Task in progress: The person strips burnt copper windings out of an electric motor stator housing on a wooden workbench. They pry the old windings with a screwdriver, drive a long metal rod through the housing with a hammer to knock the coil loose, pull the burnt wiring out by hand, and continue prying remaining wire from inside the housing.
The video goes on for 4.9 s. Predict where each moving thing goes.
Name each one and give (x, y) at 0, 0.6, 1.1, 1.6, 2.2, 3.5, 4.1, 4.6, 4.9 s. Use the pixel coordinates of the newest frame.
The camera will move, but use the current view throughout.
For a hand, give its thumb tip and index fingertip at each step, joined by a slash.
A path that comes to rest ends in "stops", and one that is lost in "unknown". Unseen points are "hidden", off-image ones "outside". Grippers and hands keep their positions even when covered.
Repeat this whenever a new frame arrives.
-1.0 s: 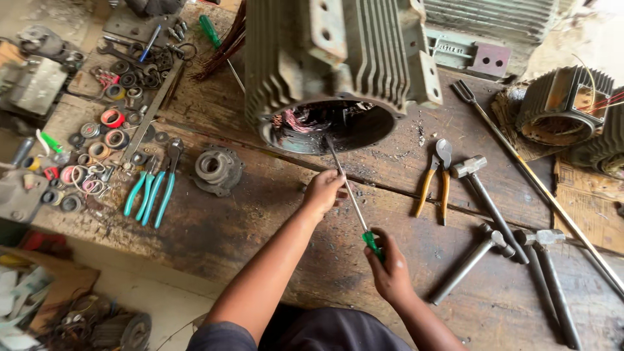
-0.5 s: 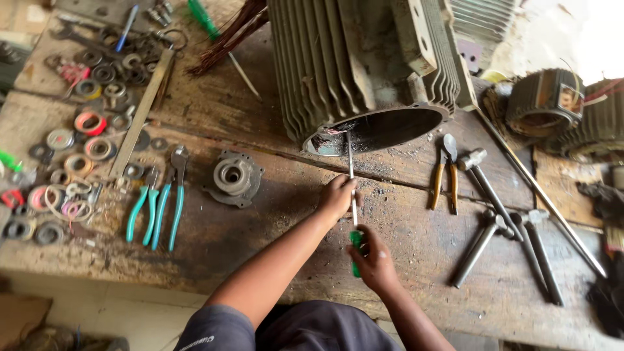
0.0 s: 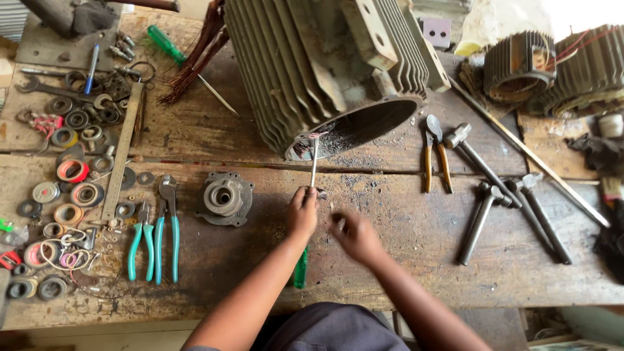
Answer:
long green-handled screwdriver: (309, 207) (301, 206) (298, 203) (295, 199) (355, 204) (315, 192) (337, 197) (360, 202) (351, 208)
left hand: (314, 188)/(319, 195) (302, 188)/(306, 195) (300, 189)/(301, 196) (300, 179)/(302, 189) (341, 154)/(342, 168) (329, 110)/(297, 62) (332, 113)/(300, 64) (333, 117)/(301, 69) (332, 121)/(301, 72)
right hand: (322, 219)/(327, 208) (299, 151)/(300, 152) (296, 156)/(293, 154) (308, 206)/(310, 205) (348, 233)/(340, 222) (303, 201)/(304, 201) (338, 213)/(338, 210) (358, 233)/(362, 222) (354, 233)/(353, 227)

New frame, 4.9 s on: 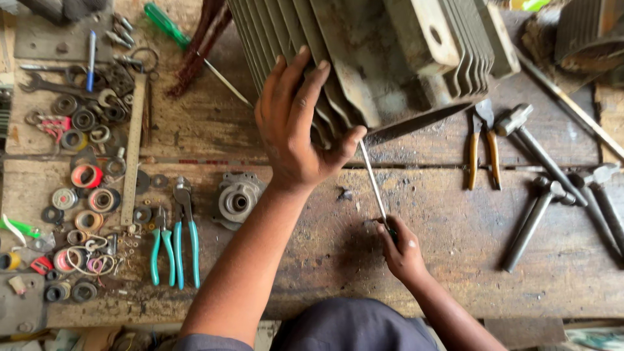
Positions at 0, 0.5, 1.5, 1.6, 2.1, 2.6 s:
long green-handled screwdriver: (379, 202) (364, 200) (336, 173) (336, 172) (359, 198) (360, 200)
small dark metal block: (345, 194) (345, 194) (351, 176) (349, 174) hidden hidden
left hand: (360, 131)/(320, 66) (348, 137)/(312, 99) (340, 156)/(340, 162) (339, 158)/(340, 164) (356, 170)/(364, 171) (360, 172)/(363, 173)
right hand: (382, 231)/(381, 223) (359, 225)/(360, 225) (346, 155)/(348, 148) (346, 149)/(348, 146) (354, 144)/(355, 138) (356, 150)/(355, 140)

